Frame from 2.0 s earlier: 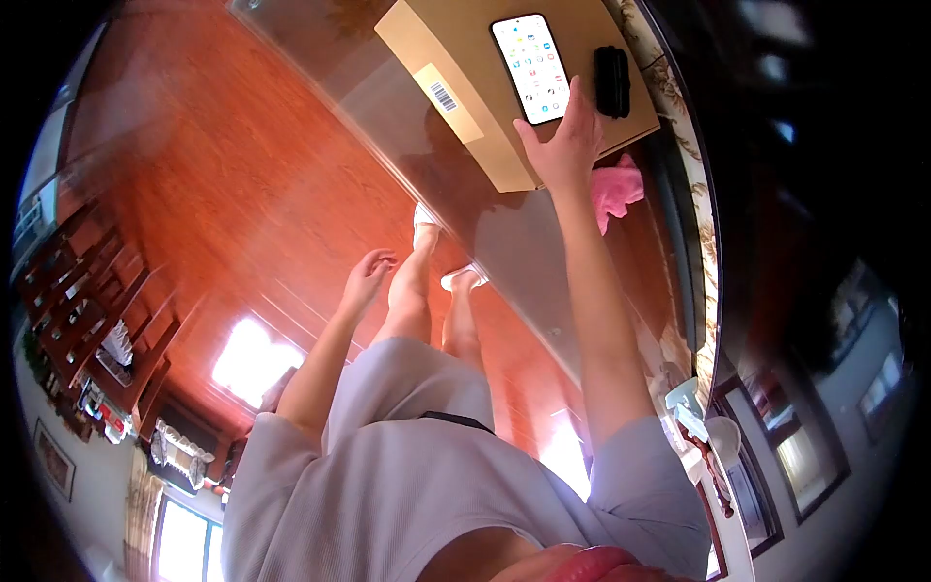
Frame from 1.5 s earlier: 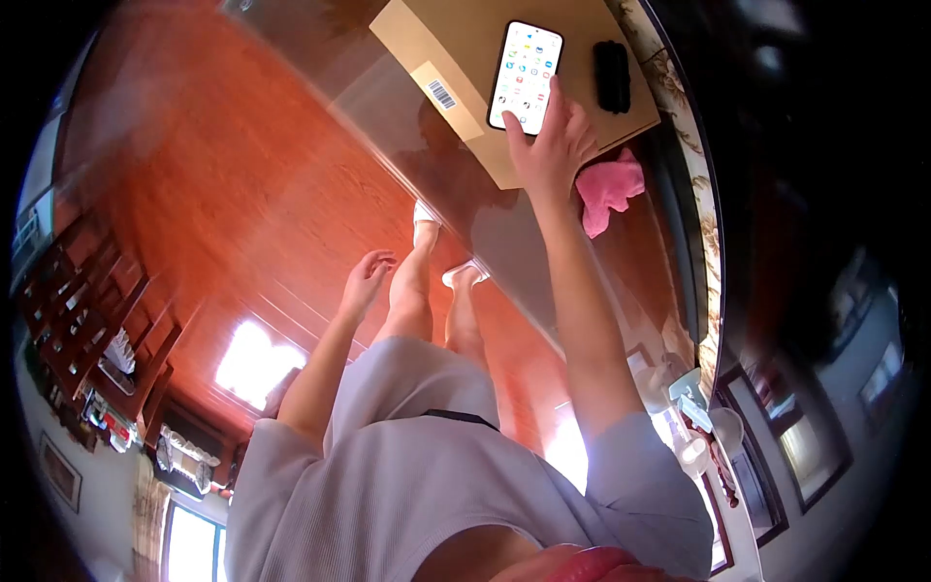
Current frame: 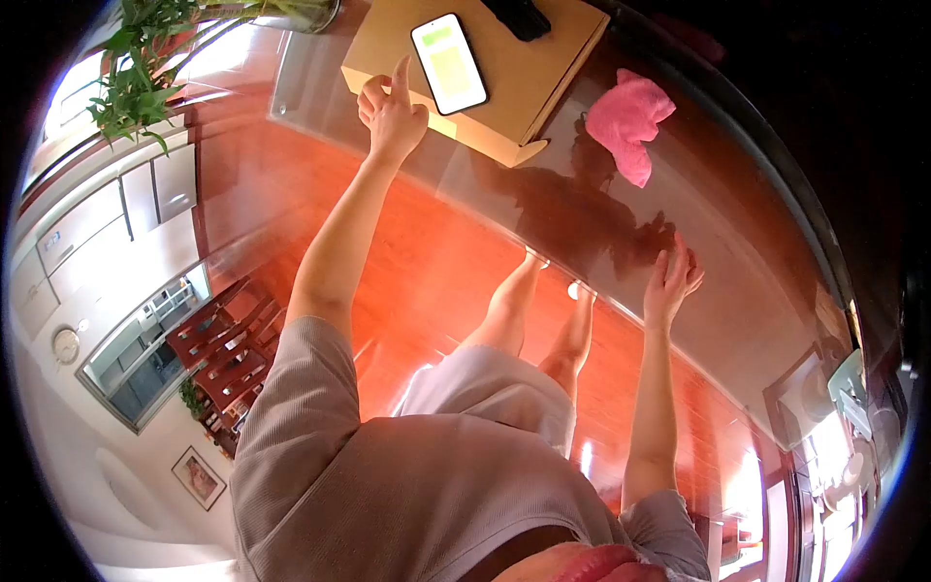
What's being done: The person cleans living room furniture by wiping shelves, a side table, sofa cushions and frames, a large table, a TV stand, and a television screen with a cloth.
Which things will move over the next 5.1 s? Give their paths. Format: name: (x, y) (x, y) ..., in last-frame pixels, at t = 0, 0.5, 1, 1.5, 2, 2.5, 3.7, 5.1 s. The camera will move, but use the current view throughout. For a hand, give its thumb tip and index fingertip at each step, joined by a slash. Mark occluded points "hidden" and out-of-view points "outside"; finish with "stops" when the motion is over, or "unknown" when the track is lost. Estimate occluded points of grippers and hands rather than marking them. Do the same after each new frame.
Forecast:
pink cloth: (628, 121) (628, 121) (628, 121) (628, 121) (628, 121) (628, 121) (696, 144) (827, 318)
left hand: (416, 109)/(405, 61) (413, 80)/(405, 34) (433, 92)/(403, 54) (459, 102)/(404, 74) (455, 97)/(418, 69) (436, 119)/(413, 94) (566, 257)/(551, 177) (768, 346)/(785, 290)
right hand: (662, 254)/(676, 236) (659, 262)/(670, 243) (660, 261)/(669, 243) (662, 259)/(671, 242) (657, 258)/(668, 239) (662, 252)/(670, 235) (690, 157)/(694, 133) (826, 322)/(834, 307)

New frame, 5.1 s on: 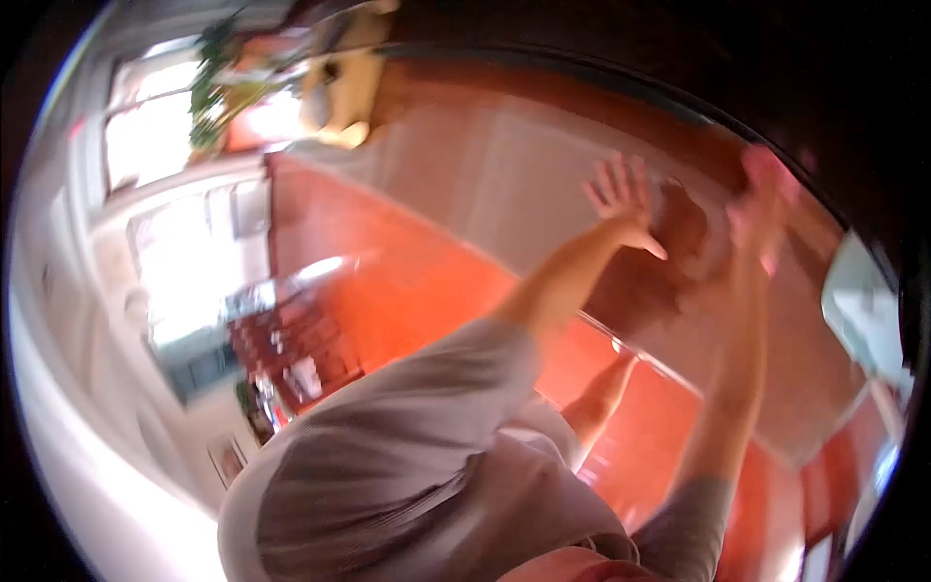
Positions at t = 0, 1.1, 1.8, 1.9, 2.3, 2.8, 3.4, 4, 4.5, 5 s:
pink cloth: (765, 194) (538, 225) (801, 320) (828, 374) (835, 399) (836, 399) (834, 394) (871, 363) (863, 296) (769, 305)
light blue book stand: (866, 313) (866, 313) (866, 313) (866, 313) (883, 319) (890, 328) (832, 378) (753, 392) (696, 374) (667, 364)
left hand: (658, 255)/(629, 161) (441, 277)/(445, 260) (782, 330)/(797, 313) (824, 337)/(834, 306) (846, 307)/(851, 285) (856, 325)/(857, 299) (801, 363)/(812, 343) (714, 350)/(732, 341) (639, 339)/(658, 333) (621, 331)/(631, 318)
right hand: (747, 186)/(749, 157) (499, 194)/(516, 173) (783, 333)/(804, 304) (809, 380)/(833, 358) (826, 408)/(845, 393) (825, 411)/(846, 394) (824, 405)/(841, 389) (865, 349)/(884, 349) (858, 281)/(873, 274) (769, 306)/(766, 284)

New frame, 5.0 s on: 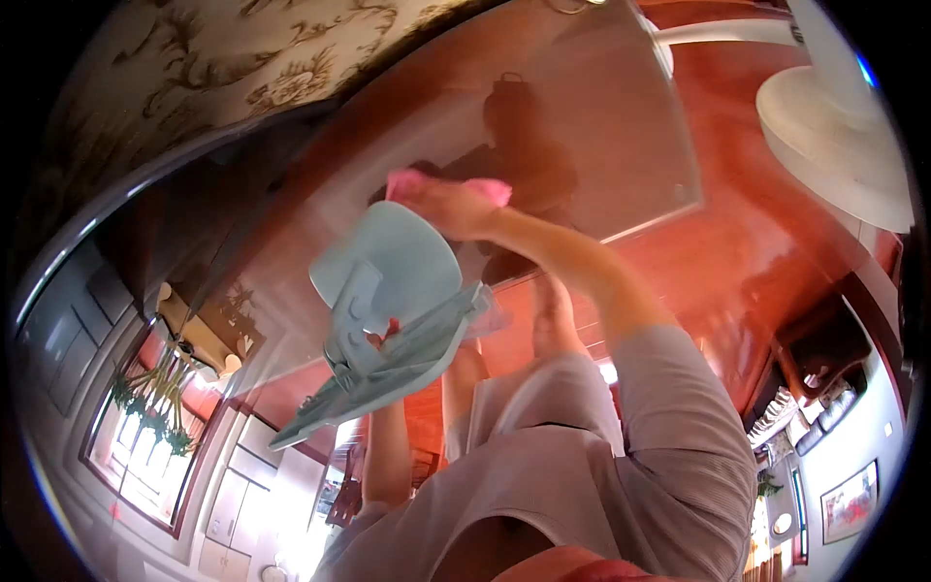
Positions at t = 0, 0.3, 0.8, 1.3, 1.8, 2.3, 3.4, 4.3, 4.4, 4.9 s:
pink cloth: (431, 191) (663, 67) (663, 65) (680, 144) (483, 260) (652, 180) (346, 114) (549, 90) (548, 101) (567, 112)
light blue book stand: (386, 342) (480, 232) (529, 59) (470, 83) (441, 120) (441, 120) (504, 46) (472, 62) (474, 65) (470, 71)
left hand: (363, 347)/(357, 337) (441, 250)/(432, 215) (489, 118)/(467, 87) (473, 106)/(458, 80) (436, 204)/(436, 187) (353, 321)/(342, 304) (388, 138)/(370, 98) (386, 148)/(367, 109) (384, 146)/(365, 109) (388, 153)/(365, 111)
right hand: (417, 202)/(400, 195) (652, 87)/(653, 52) (617, 29)/(606, 2) (666, 158)/(674, 127) (465, 267)/(447, 254) (633, 178)/(640, 156) (379, 158)/(323, 152) (542, 102)/(534, 76) (540, 111)/(531, 85) (563, 109)/(561, 83)

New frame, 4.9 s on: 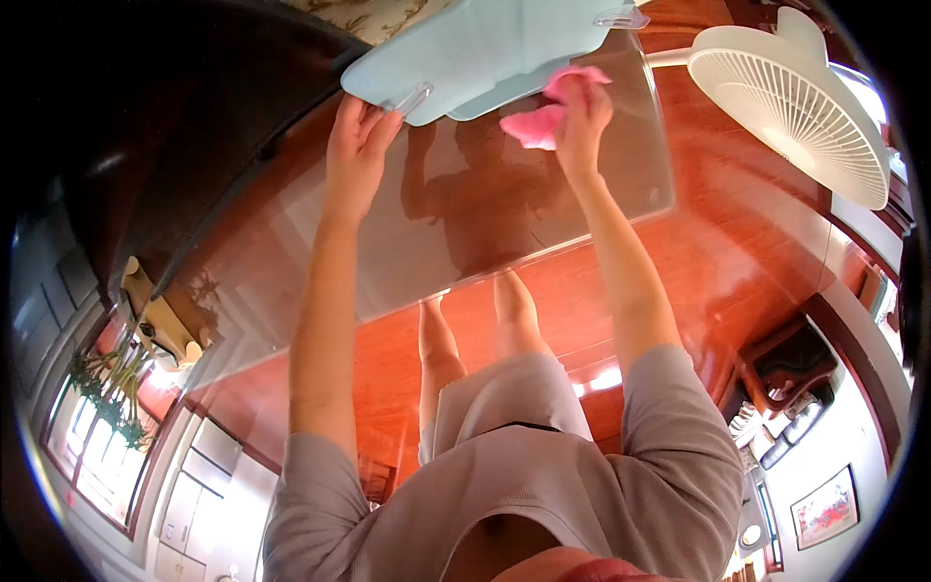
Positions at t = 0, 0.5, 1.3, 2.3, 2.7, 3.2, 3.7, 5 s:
pink cloth: (556, 108) (417, 175) (275, 245) (462, 257) (241, 320) (195, 312) (217, 341) (162, 350)
left hand: (397, 113)/(380, 76) (402, 113)/(380, 76) (269, 359)/(250, 355) (267, 344)/(239, 353) (268, 352)/(238, 355) (188, 380)/(181, 378) (240, 411)/(235, 405) (230, 421)/(229, 416)
right hand: (552, 105)/(553, 81) (418, 178)/(403, 151) (262, 236)/(265, 226) (449, 250)/(467, 232) (248, 322)/(229, 311) (201, 318)/(188, 312) (225, 344)/(213, 344) (160, 352)/(154, 346)

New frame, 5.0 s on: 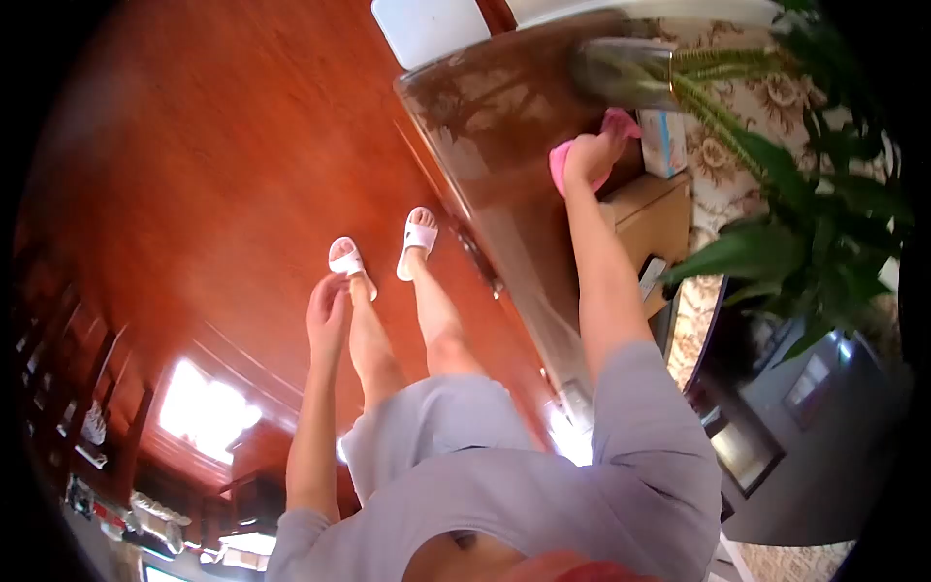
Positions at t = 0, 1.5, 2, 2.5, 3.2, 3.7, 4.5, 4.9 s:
pink cloth: (596, 147) (431, 107) (543, 268) (580, 372) (638, 433) (627, 448) (587, 443) (581, 416)
left hand: (341, 290)/(341, 272) (369, 229)/(348, 184) (310, 373)/(315, 355) (435, 397)/(437, 384) (604, 436)/(602, 425) (615, 461)/(621, 439) (579, 453)/(585, 441) (553, 421)/(559, 412)
right hand: (600, 144)/(614, 126) (415, 111)/(412, 73) (539, 260)/(559, 238) (574, 373)/(586, 361) (634, 444)/(644, 429) (640, 450)/(647, 428) (575, 446)/(613, 427) (601, 417)/(595, 406)

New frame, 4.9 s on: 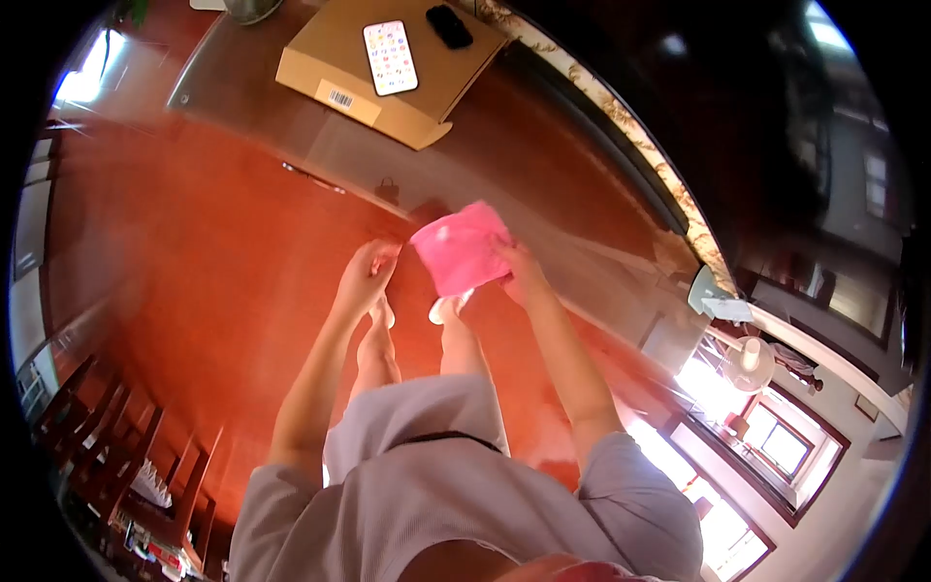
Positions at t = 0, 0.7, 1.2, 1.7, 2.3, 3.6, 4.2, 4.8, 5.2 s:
pink cloth: (463, 249) (550, 88) (679, 234) (749, 321) hidden hidden hidden (871, 382) (900, 364)
left hand: (392, 261)/(395, 246) (498, 234)/(491, 178) (488, 234)/(480, 176) (517, 246)/(515, 223) (328, 231)/(329, 220) outside unknown
right hand: (495, 234)/(486, 228) (548, 101)/(546, 78) (679, 245)/(684, 228) (756, 337)/(753, 317) unknown

